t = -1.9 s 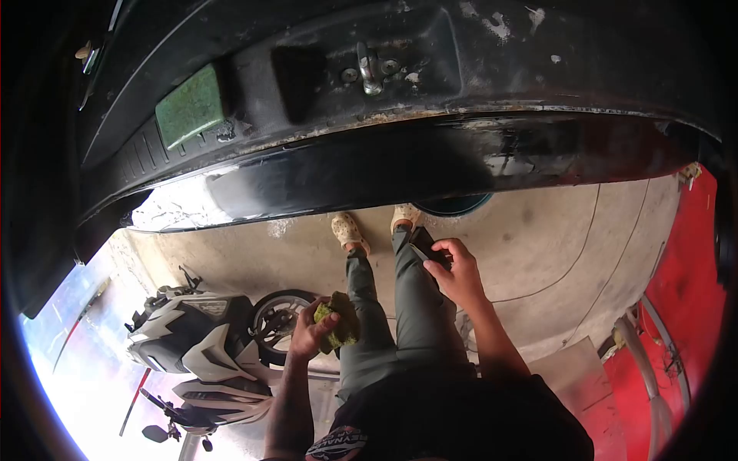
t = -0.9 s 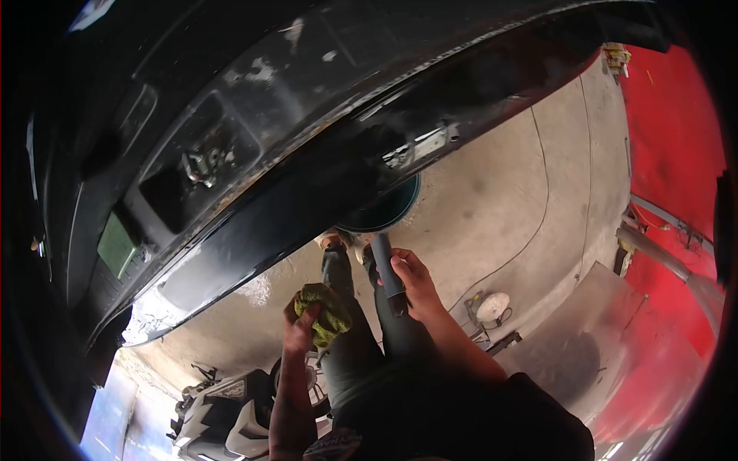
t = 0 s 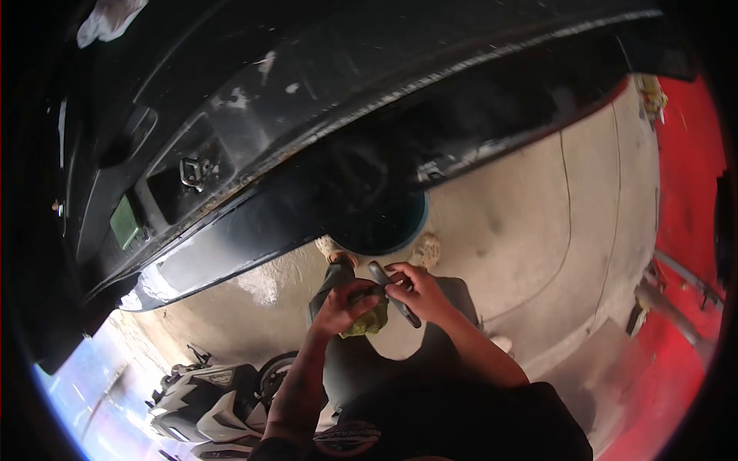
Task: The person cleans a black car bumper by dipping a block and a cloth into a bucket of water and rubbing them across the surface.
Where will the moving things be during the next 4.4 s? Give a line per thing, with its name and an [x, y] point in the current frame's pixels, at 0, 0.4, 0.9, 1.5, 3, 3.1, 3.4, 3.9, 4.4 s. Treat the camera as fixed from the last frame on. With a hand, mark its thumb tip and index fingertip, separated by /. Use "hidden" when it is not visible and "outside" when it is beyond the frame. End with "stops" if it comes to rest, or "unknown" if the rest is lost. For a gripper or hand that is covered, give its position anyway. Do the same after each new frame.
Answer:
yellow-green cloth: [366, 318] [361, 232] [370, 224] [384, 213] [320, 224] [322, 227] [319, 223] [354, 222] [373, 240]
black sanding block with sandpaper: [394, 294] [393, 241] [390, 193] [399, 181] [386, 197] [387, 198] [386, 205] [381, 205] [365, 213]
left hand: [378, 299]/[372, 284] [379, 216]/[372, 201] [381, 219]/[379, 207] [384, 222]/[382, 193] [367, 216]/[363, 193] [370, 219]/[368, 193] [362, 213]/[367, 186] [355, 210]/[344, 184] [375, 224]/[379, 208]
right hand: [388, 288]/[389, 269] [391, 201]/[392, 184] [393, 203]/[392, 187] [395, 200]/[394, 183] [388, 178]/[377, 174] [388, 175]/[377, 171] [382, 181]/[372, 180] [394, 179]/[376, 184] [371, 221]/[363, 209]

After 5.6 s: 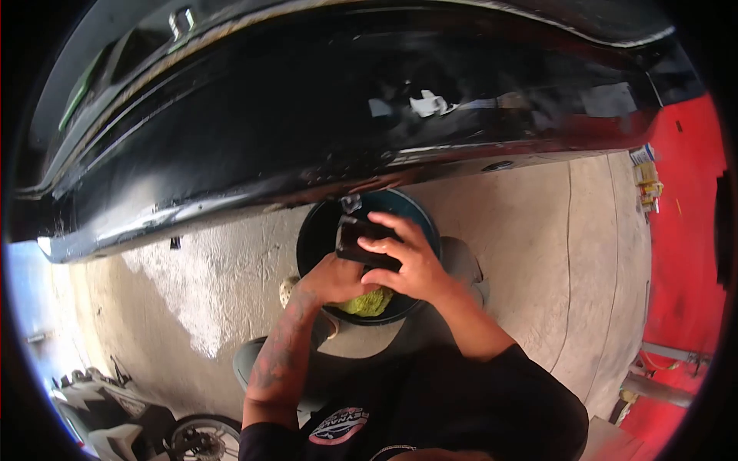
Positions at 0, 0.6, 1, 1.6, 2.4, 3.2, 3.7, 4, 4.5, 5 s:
yellow-green cloth: [366, 301] [357, 295] [351, 296] [389, 312] [262, 428] [323, 428] [287, 403] [323, 382] [402, 348] [435, 217]
black sanding block with sandpaper: [368, 242] [376, 246] [391, 268] [414, 300] [610, 334] [619, 239] [614, 232] [609, 242] [612, 242] [627, 242]
left hand: [377, 286]/[381, 252] [375, 282]/[361, 260] [370, 296]/[371, 271] [400, 305]/[381, 273] [263, 415]/[256, 409] [314, 410]/[302, 406] [295, 395]/[276, 384] [340, 381]/[311, 366] [428, 343]/[373, 302] [459, 239]/[279, 109]
right hand: [366, 278]/[363, 243] [376, 264]/[377, 244] [371, 258]/[370, 254] [402, 282]/[404, 275] [601, 321]/[599, 304] [619, 247]/[602, 228] [608, 236]/[590, 213] [603, 245]/[585, 222] [606, 245]/[589, 221] [622, 245]/[607, 222]

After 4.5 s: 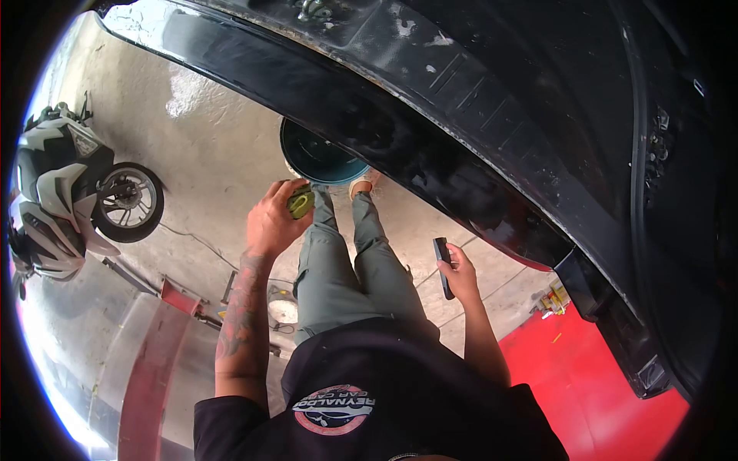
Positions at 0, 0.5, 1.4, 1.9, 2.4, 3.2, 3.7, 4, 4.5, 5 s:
yellow-green cloth: [300, 203] [330, 183] [362, 171] [270, 196] [248, 264] [237, 291] [240, 304] [234, 297] stops
black sanding block with sandpaper: [444, 267] [453, 279] [453, 280] [406, 185] [364, 132] [344, 160] [347, 145] [348, 147] [342, 152] [351, 139]
left hand: [309, 208]/[304, 180] [334, 191]/[318, 116] [356, 187]/[359, 102] [346, 200]/[341, 126] [254, 273]/[238, 248] [241, 285]/[229, 268] [244, 298]/[232, 283] [240, 293]/[229, 279] stops
right hand: [438, 263]/[447, 245] [447, 275]/[457, 258] [448, 275]/[458, 255] [403, 205]/[410, 170] [358, 151]/[361, 121] [329, 153]/[356, 132] [330, 137]/[361, 118] [331, 139]/[363, 120] [326, 144]/[356, 125] [336, 146]/[353, 125]

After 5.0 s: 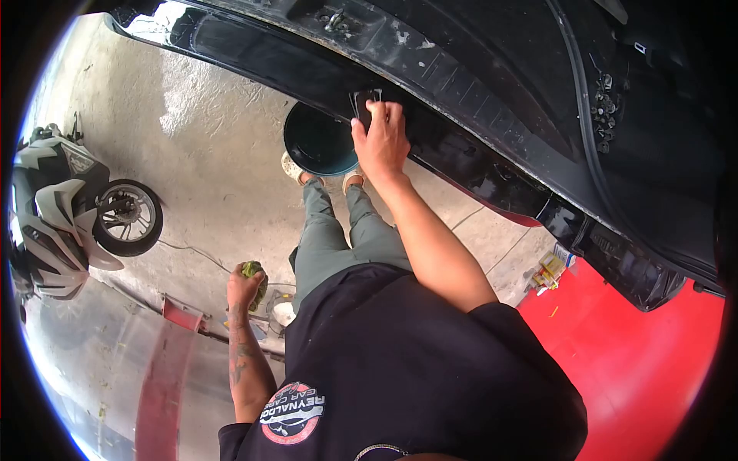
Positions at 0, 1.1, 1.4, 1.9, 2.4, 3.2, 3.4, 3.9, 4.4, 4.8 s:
black sanding block with sandpaper: [368, 116] [359, 102] [353, 105] [354, 102] [351, 122] [343, 126] [345, 127] [356, 127] [366, 114] [353, 118]
right hand: [356, 123]/[369, 105] [355, 121]/[358, 99] [355, 125]/[354, 103] [356, 115]/[354, 97] [342, 134]/[350, 117] [330, 121]/[352, 106] [334, 119]/[355, 106] [343, 121]/[367, 108] [351, 112]/[377, 101] [340, 114]/[365, 99]

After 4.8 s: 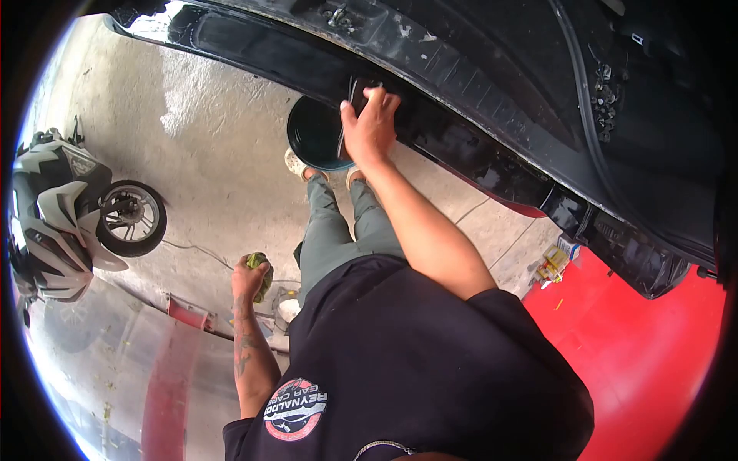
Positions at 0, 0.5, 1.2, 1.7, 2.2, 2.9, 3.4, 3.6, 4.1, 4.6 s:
black sanding block with sandpaper: [357, 109] [341, 121] [340, 117] [352, 108] [360, 104] [368, 104] [356, 119] [358, 104] [339, 120] [337, 107]
right hand: [344, 106]/[369, 92] [328, 121]/[349, 105] [327, 113]/[348, 98] [339, 104]/[360, 91] [348, 99]/[374, 88] [356, 97]/[383, 89] [342, 115]/[367, 103] [346, 98]/[373, 88] [325, 115]/[350, 100] [325, 99]/[350, 86]

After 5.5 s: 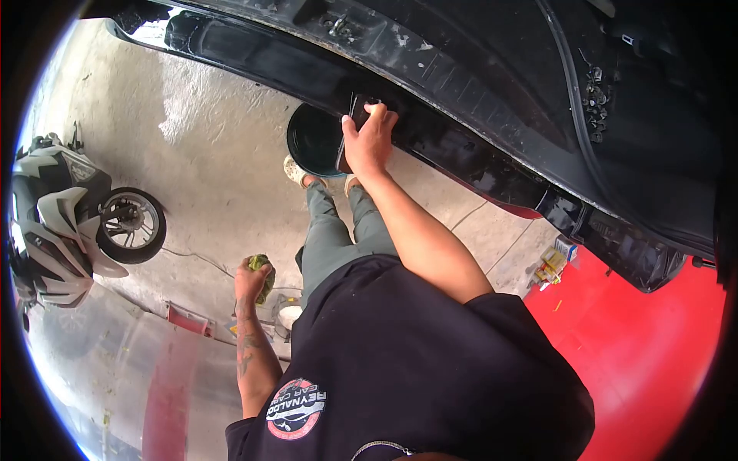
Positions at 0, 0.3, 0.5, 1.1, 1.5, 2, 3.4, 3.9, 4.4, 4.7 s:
yellow-green cloth: [264, 277] [266, 258] [279, 234] [263, 256] [247, 323] [278, 338] [327, 359] [335, 361] [313, 341] [309, 349]
black sanding block with sandpaper: [357, 124] [361, 127] [365, 118] [270, 225] [241, 299] [271, 316] [313, 341] [320, 343] [301, 321] [292, 328]
green soap-like block: hidden outside outside outside outside [302, 101] [260, 48] [272, 83] [468, 176] [467, 166]
left hand: [267, 266]/[255, 257] [271, 250]/[264, 236] [290, 223]/[282, 217] [247, 228]/[251, 219] [230, 303]/[231, 300] [261, 321]/[260, 318] [308, 347]/[304, 345] [316, 350]/[314, 350] [295, 328]/[290, 326] [289, 335]/[282, 333]
right hand: [347, 116]/[372, 105] [350, 119]/[374, 107] [353, 116]/[376, 105] [264, 127]/[266, 111] [253, 0]/outside [311, 86]/[298, 94] [281, 48]/[254, 42] [281, 75]/[267, 79] [483, 175]/[465, 168] [474, 171]/[471, 152]

